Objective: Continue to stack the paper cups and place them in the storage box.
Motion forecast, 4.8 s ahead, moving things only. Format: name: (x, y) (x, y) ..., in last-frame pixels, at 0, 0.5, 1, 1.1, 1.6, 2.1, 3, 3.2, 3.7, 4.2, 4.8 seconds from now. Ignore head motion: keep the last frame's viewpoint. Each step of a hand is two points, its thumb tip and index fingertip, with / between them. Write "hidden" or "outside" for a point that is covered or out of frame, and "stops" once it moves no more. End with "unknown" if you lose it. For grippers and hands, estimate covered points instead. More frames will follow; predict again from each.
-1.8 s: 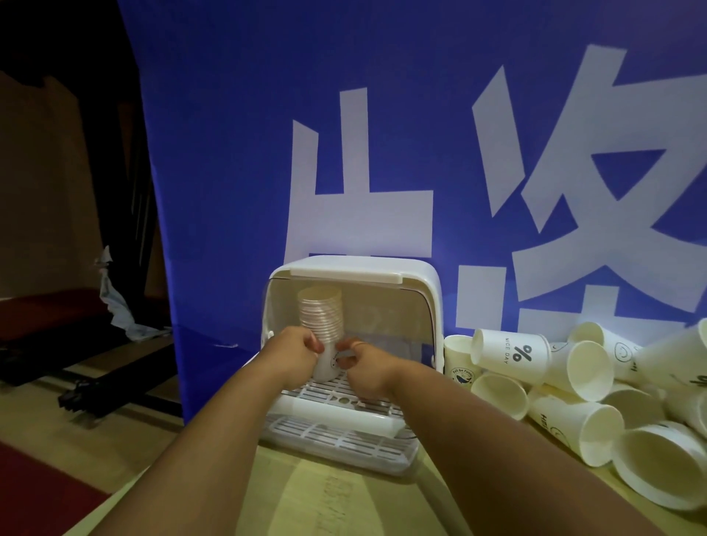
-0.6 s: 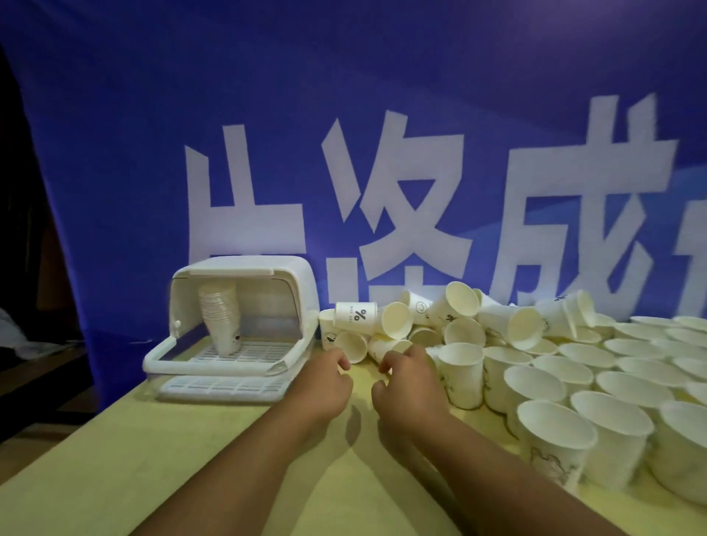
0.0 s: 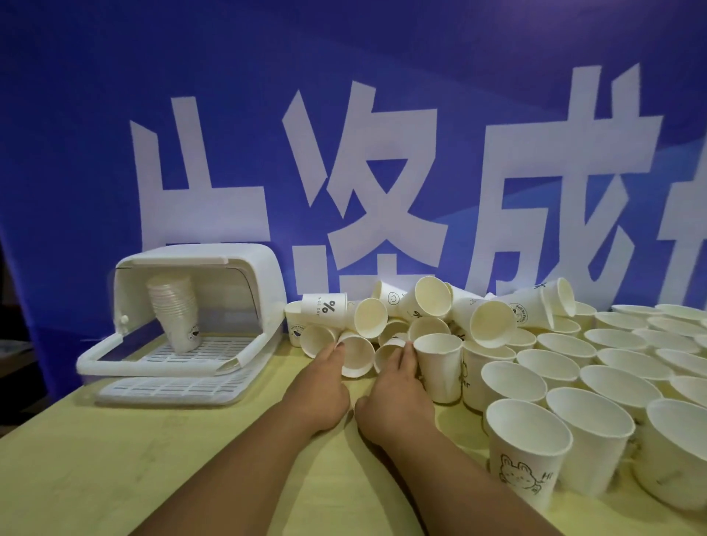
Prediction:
white HELLO paper cup: (353, 355) (312, 353) (307, 367) (291, 340) (202, 327) (217, 364) (218, 376) hidden hidden hidden hidden
white printed paper cup: (390, 354) (368, 363) (367, 370) (362, 368) (334, 365) (244, 308) (208, 349) (217, 344) stops
paper cup with percent sign: (325, 308) (325, 308) (325, 308) (325, 308) (325, 308) (325, 308) (325, 308) (325, 308) (325, 308) (360, 325) (305, 294)
HELLO smiley paper cup: (366, 316) (366, 316) (366, 316) (366, 316) (366, 316) (366, 316) (366, 316) (366, 316) (366, 316) (377, 345) (360, 330)
left hand: (339, 385)/(344, 339) (330, 358)/(301, 327) (323, 369)/(301, 336) (307, 347)/(284, 316) (220, 333)/(191, 301) (203, 346)/(202, 341) (184, 341)/(191, 345) (195, 329)/(197, 335) (302, 379)/(325, 339) (357, 354)/(368, 311) (305, 316)/(296, 272)
right hand: (370, 395)/(405, 340) (349, 364)/(381, 334) (350, 388)/(374, 352) (343, 388)/(371, 348) (317, 389)/(349, 328) (230, 313)/(265, 279) (231, 329)/(237, 322) (303, 350)/(301, 349) (351, 370)/(354, 351) (378, 359)/(378, 340) (379, 336)/(372, 335)

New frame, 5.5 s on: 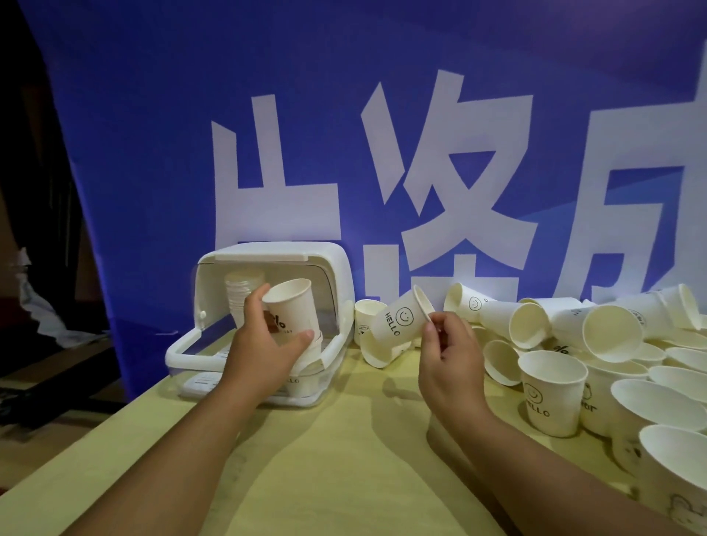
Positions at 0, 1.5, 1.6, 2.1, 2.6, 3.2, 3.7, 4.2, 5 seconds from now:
HELLO smiley paper cup: (401, 317) (301, 335) (301, 335) (301, 335) (301, 335) hidden hidden hidden hidden
paper cup with dark logo: (368, 318) (368, 318) (368, 318) (381, 316) (369, 318) (335, 289) (282, 301) (302, 333) hidden
white paper cup: (379, 349) hidden hidden (400, 341) (428, 322) (417, 311) (382, 289) (360, 282) (306, 308)
left hand: (310, 332)/(268, 283) (307, 346)/(286, 314) (304, 336)/(287, 309) (378, 324)/(383, 297) (380, 342)/(377, 324) (346, 287)/(331, 293) (297, 300)/(253, 267) (310, 339)/(291, 318) (308, 346)/(292, 331)
right hand: (429, 323)/(420, 325) (347, 326)/(336, 312) (368, 328)/(364, 321) (398, 358)/(404, 337) (409, 325)/(435, 316) (408, 300)/(447, 292) (371, 282)/(403, 263) (347, 276)/(377, 253) (317, 293)/(323, 270)

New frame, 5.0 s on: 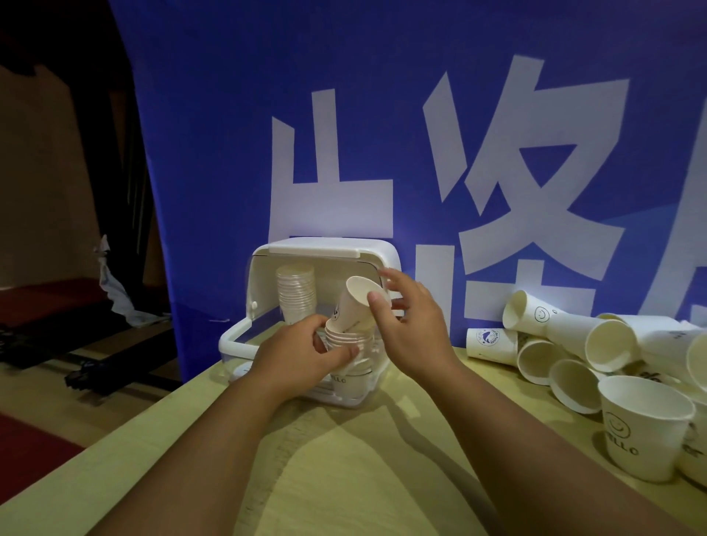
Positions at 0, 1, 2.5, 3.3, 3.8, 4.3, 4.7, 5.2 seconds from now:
white paper cup: (357, 306) (347, 326) (347, 326) (347, 326) (347, 326) hidden hidden hidden
paper cup with percent sign: (593, 339) (593, 339) (507, 330) (471, 409) (392, 353) (324, 283) (341, 296) (349, 323)
HELLO smiley paper cup: (644, 427) (644, 427) (577, 408) (541, 414) (443, 351) (401, 272) (405, 270) (375, 273)
left hand: (357, 345)/(340, 328) (340, 321)/(320, 305) (516, 357)/(497, 325) (466, 433)/(435, 384) (423, 380)/(386, 328) (345, 290)/(299, 253) (358, 306)/(324, 265) (357, 341)/(336, 301)
right hand: (370, 291)/(377, 267) (411, 347)/(396, 348) (572, 422)/(593, 396) (511, 423)/(547, 396) (413, 376)/(438, 339) (378, 277)/(425, 244) (389, 272)/(432, 241) (358, 285)/(396, 243)

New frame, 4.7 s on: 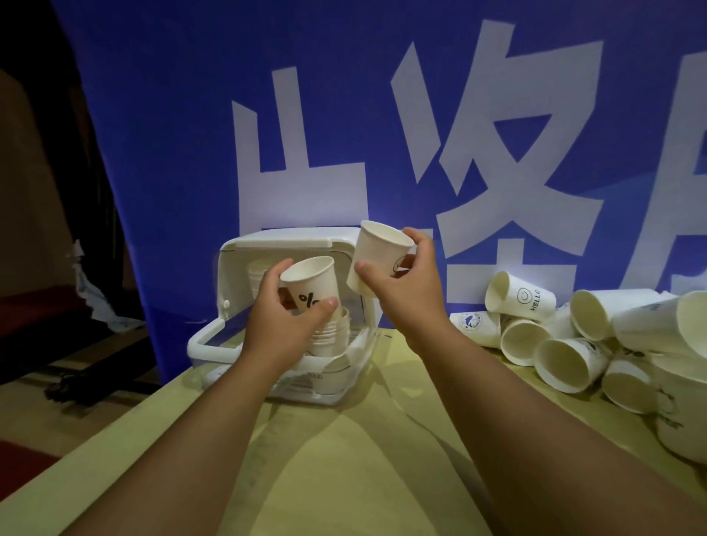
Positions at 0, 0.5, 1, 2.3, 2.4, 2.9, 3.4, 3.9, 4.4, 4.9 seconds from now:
paper cup with percent sign: (313, 290) (323, 317) hidden hidden hidden hidden hidden hidden hidden hidden
HELLO smiley paper cup: (378, 257) (345, 263) (318, 311) (322, 314) (322, 314) (322, 314) (322, 314) (322, 314) hidden hidden
paper cup with bunny drawing: hidden hidden hidden outside outside (618, 514) (374, 371) (287, 260) (317, 298) (324, 313)
white printed paper cup: outside outside outside outside outside outside (509, 387) (381, 265) (371, 257) (339, 265)
left hand: (331, 299)/(292, 257) (332, 336)/(309, 295) (328, 343)/(313, 319) outside outside outside/(650, 497) (414, 389)/(348, 329) (299, 251)/(255, 230) (335, 301)/(303, 273) (335, 339)/(309, 298)
right hand: (361, 260)/(406, 225) (327, 277)/(367, 229) (328, 284)/(349, 264) outside outside outside (476, 383)/(528, 332) (369, 251)/(412, 234) (363, 243)/(400, 223) (324, 265)/(361, 231)

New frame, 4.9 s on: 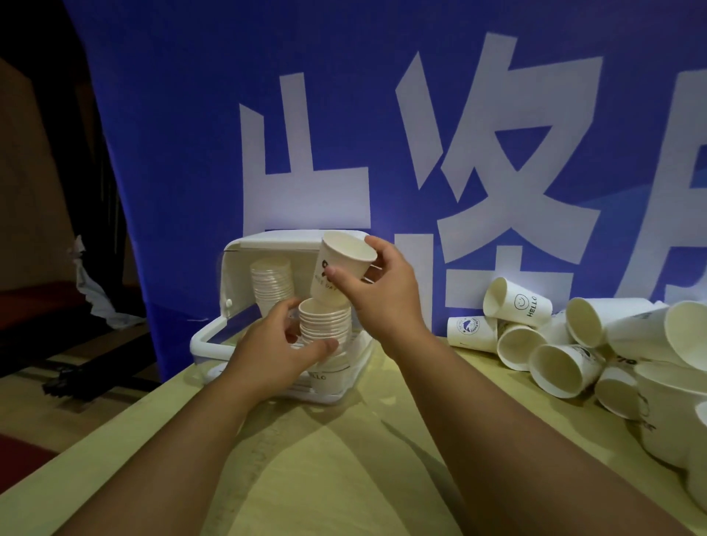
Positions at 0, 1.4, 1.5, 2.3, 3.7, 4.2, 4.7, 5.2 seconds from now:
white printed paper cup: (341, 267) (323, 307) (323, 307) (323, 307) hidden hidden hidden hidden
paper cup with Beer print: (671, 409) (671, 409) (670, 407) (665, 392) (305, 263) (311, 284) (322, 309) hidden
paper cup with blue logo: outside outside outside outside (412, 303) (378, 261) (354, 257) (330, 275)
left hand: (335, 339)/(311, 299) (453, 375)/(445, 378) (515, 398)/(511, 390) (632, 383)/(633, 340) (319, 257)/(278, 237) (327, 286)/(296, 257) (334, 334)/(309, 287) (334, 332)/(312, 298)
right hand: (327, 267)/(363, 235) (528, 339)/(528, 359) (590, 352)/(590, 378) outside (398, 286)/(428, 272) (368, 242)/(401, 236) (338, 251)/(372, 226) (310, 277)/(347, 240)

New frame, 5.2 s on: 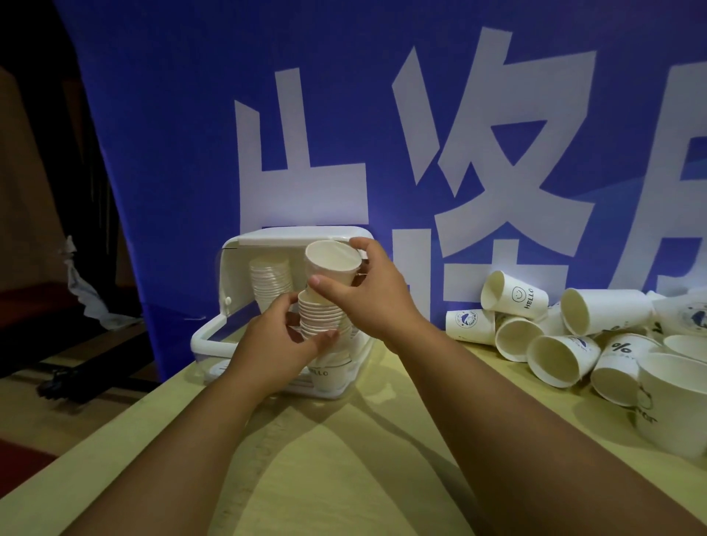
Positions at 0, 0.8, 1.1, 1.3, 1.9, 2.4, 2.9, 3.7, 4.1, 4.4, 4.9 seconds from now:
paper cup with blue logo: (331, 271) (324, 297) (324, 297) (324, 297) (324, 297) (324, 297) (324, 297) hidden hidden hidden hidden
paper cup with blue logo: (563, 359) (563, 359) (563, 359) (568, 358) (582, 356) (509, 377) (469, 405) (318, 256) (304, 270) (323, 293) hidden
paper cup with Beer print: (674, 402) (674, 402) (674, 402) (674, 402) (633, 369) (564, 385) (563, 391) (423, 283) (385, 238) (376, 234) (327, 267)
left hand: (335, 327)/(313, 293) (325, 321)/(297, 292) (371, 329)/(358, 343) (456, 383)/(447, 392) (582, 379)/(590, 353) (524, 341)/(505, 343) (518, 400)/(437, 338) (341, 256)/(295, 226) (325, 274)/(292, 244) (345, 306)/(314, 268) (344, 335)/(313, 284)
right hand: (311, 273)/(347, 236) (364, 292)/(358, 297) (456, 323)/(455, 341) (552, 370)/(548, 380) (650, 408)/(667, 359) (624, 392)/(624, 397) (575, 431)/(619, 361) (402, 280)/(440, 256) (362, 234)/(411, 208) (356, 234)/(404, 206) (309, 274)/(348, 226)

